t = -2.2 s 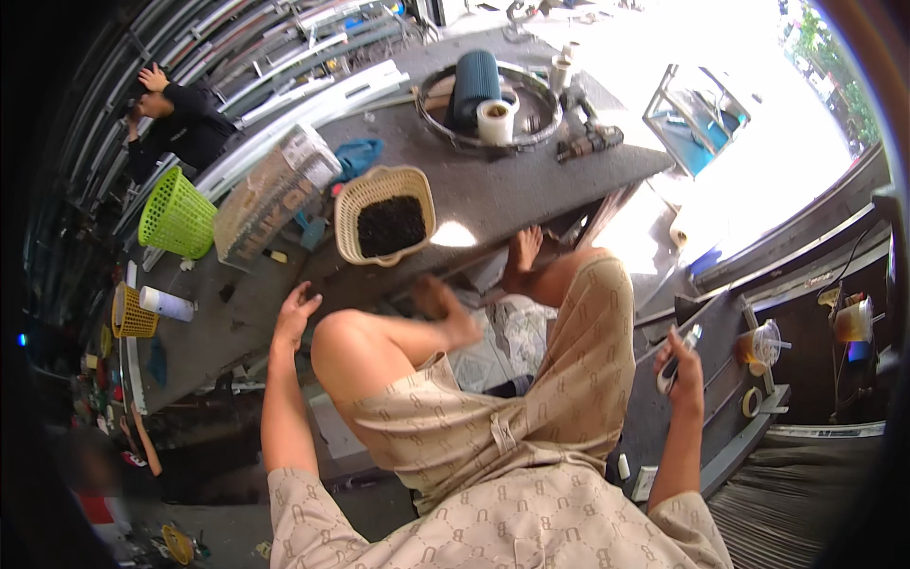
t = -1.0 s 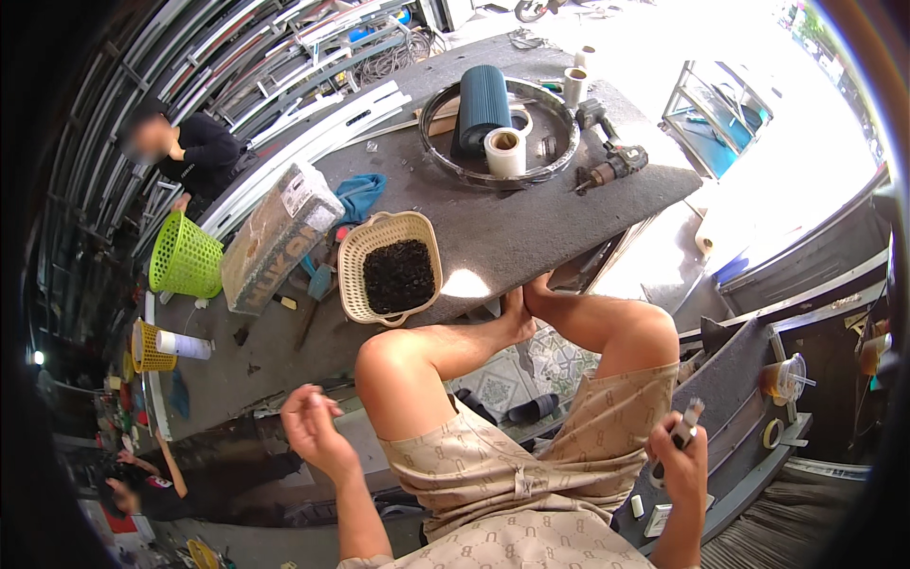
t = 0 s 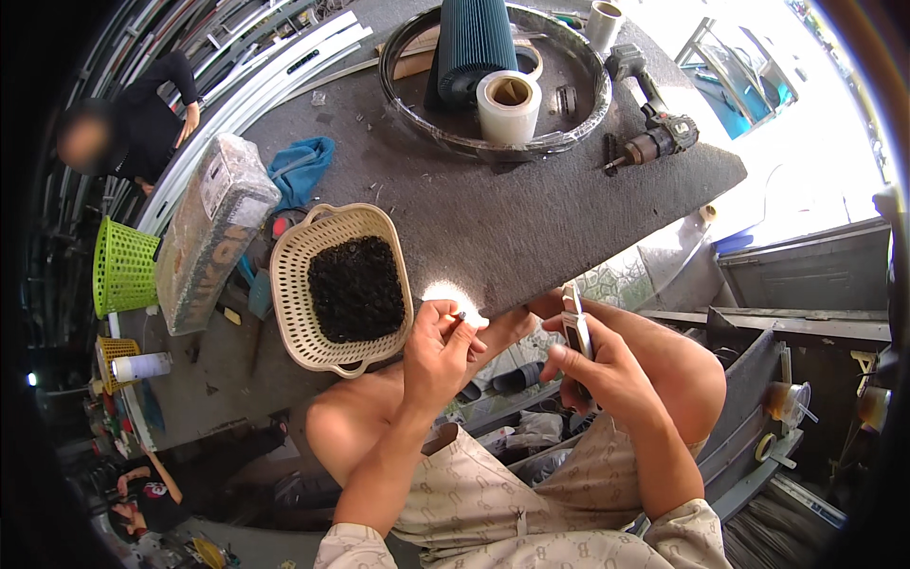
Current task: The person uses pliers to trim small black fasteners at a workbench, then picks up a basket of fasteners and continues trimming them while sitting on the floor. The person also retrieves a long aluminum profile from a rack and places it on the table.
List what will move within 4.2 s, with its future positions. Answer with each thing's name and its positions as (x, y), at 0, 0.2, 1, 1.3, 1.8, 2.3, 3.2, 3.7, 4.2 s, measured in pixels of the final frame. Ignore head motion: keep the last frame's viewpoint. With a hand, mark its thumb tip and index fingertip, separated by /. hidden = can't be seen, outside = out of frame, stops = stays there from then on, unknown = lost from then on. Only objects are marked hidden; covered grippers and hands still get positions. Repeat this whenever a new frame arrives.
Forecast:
utility knife: (576, 327) (581, 318) (527, 327) (528, 354) (496, 352) (489, 356) (529, 354) (549, 339) (554, 308)
small black fastener: (461, 316) (456, 339) (462, 299) (467, 305) (466, 310) (464, 313) (458, 315) (478, 321) hidden
left hand: (470, 319)/(458, 306) (463, 342)/(455, 336) (461, 318)/(462, 303) (460, 319)/(462, 308) (458, 321)/(459, 314) (459, 322)/(458, 317) (450, 326)/(455, 309) (460, 330)/(465, 317) (453, 364)/(473, 356)
right hand: (556, 346)/(551, 332) (562, 328)/(555, 323) (534, 368)/(542, 316) (528, 378)/(541, 350) (504, 388)/(511, 340) (499, 391)/(503, 347) (529, 383)/(532, 338) (544, 366)/(547, 324) (550, 329)/(553, 299)

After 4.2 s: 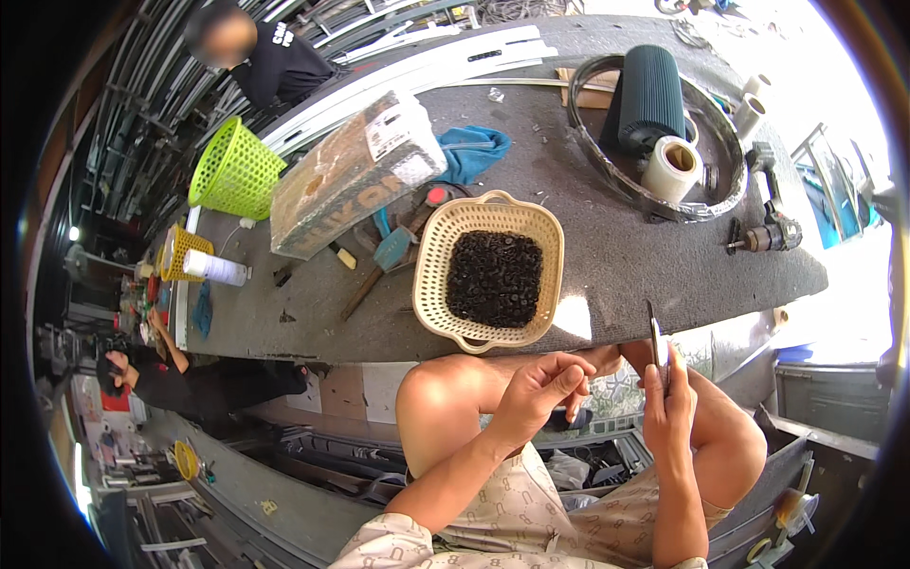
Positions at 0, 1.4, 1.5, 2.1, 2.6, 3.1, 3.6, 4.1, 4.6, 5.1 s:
utility knife: (660, 351) (638, 282) stops
small black fastener: hidden (531, 403) (549, 414) (579, 445) (565, 449) hidden hidden hidden hidden hidden
left hand: (574, 371)/(588, 370) (523, 410)/(527, 398) (534, 418)/(536, 406) (572, 453)/(566, 438) (571, 456)/(564, 432) (551, 416)/(549, 413) (537, 406)/(550, 394) (555, 426)/(555, 414) (557, 428)/(557, 417) (567, 434)/(569, 411)
right hand: (653, 367)/(661, 343) (545, 349)/(548, 343) (561, 398)/(562, 392) (587, 452)/(583, 442) (577, 443)/(571, 438) (525, 268)/(525, 266) (527, 271)/(525, 263) (573, 417)/(571, 408) (574, 426)/(571, 414) (574, 422)/(573, 416)

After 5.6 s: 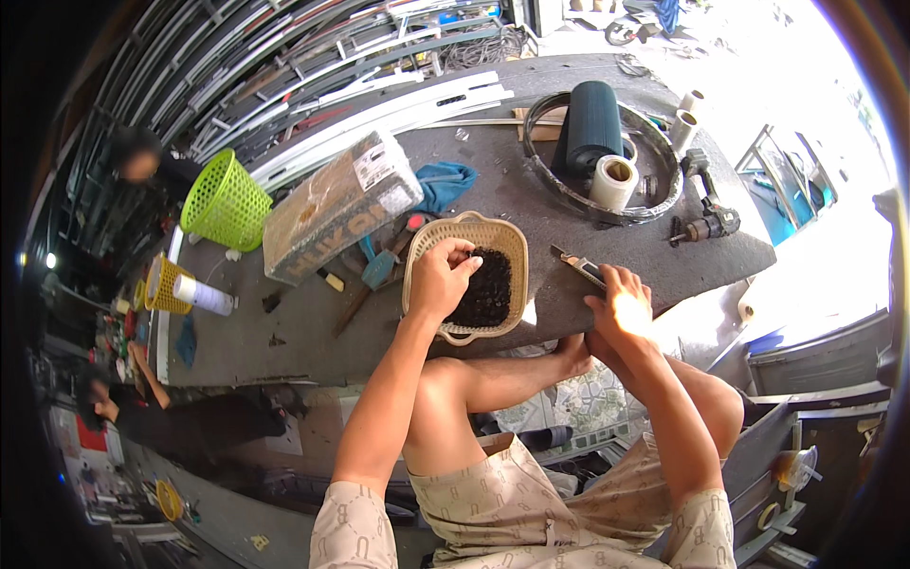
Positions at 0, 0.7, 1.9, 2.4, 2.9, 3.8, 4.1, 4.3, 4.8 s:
left hand: (478, 262)/(467, 251) (449, 272)/(450, 275) (449, 290)/(445, 283) (415, 254)/(426, 249) (435, 251)/(440, 251) (470, 246)/(463, 251) (487, 264)/(465, 254) (484, 265)/(463, 255) (466, 261)/(452, 262)

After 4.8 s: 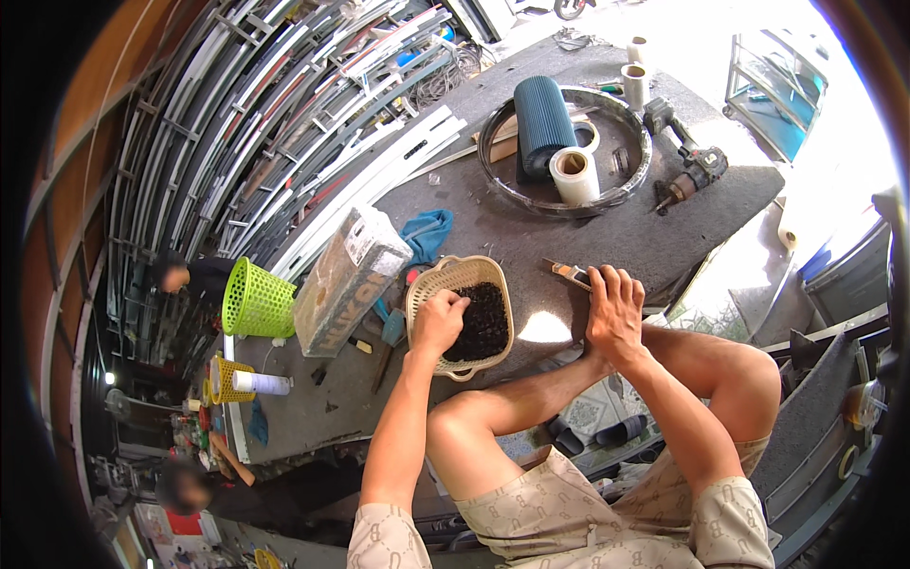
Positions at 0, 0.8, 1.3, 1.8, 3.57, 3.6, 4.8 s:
utility knife: (572, 275) (604, 250) (607, 247) (606, 246) hidden hidden (608, 246)
left hand: (465, 299)/(456, 302) (575, 272)/(562, 271) (578, 283)/(568, 265) (453, 317)/(453, 303) (473, 330)/(469, 319) (475, 332)/(473, 320) (468, 324)/(471, 322)
right hand: (598, 299)/(595, 268) (623, 269)/(624, 244) stops

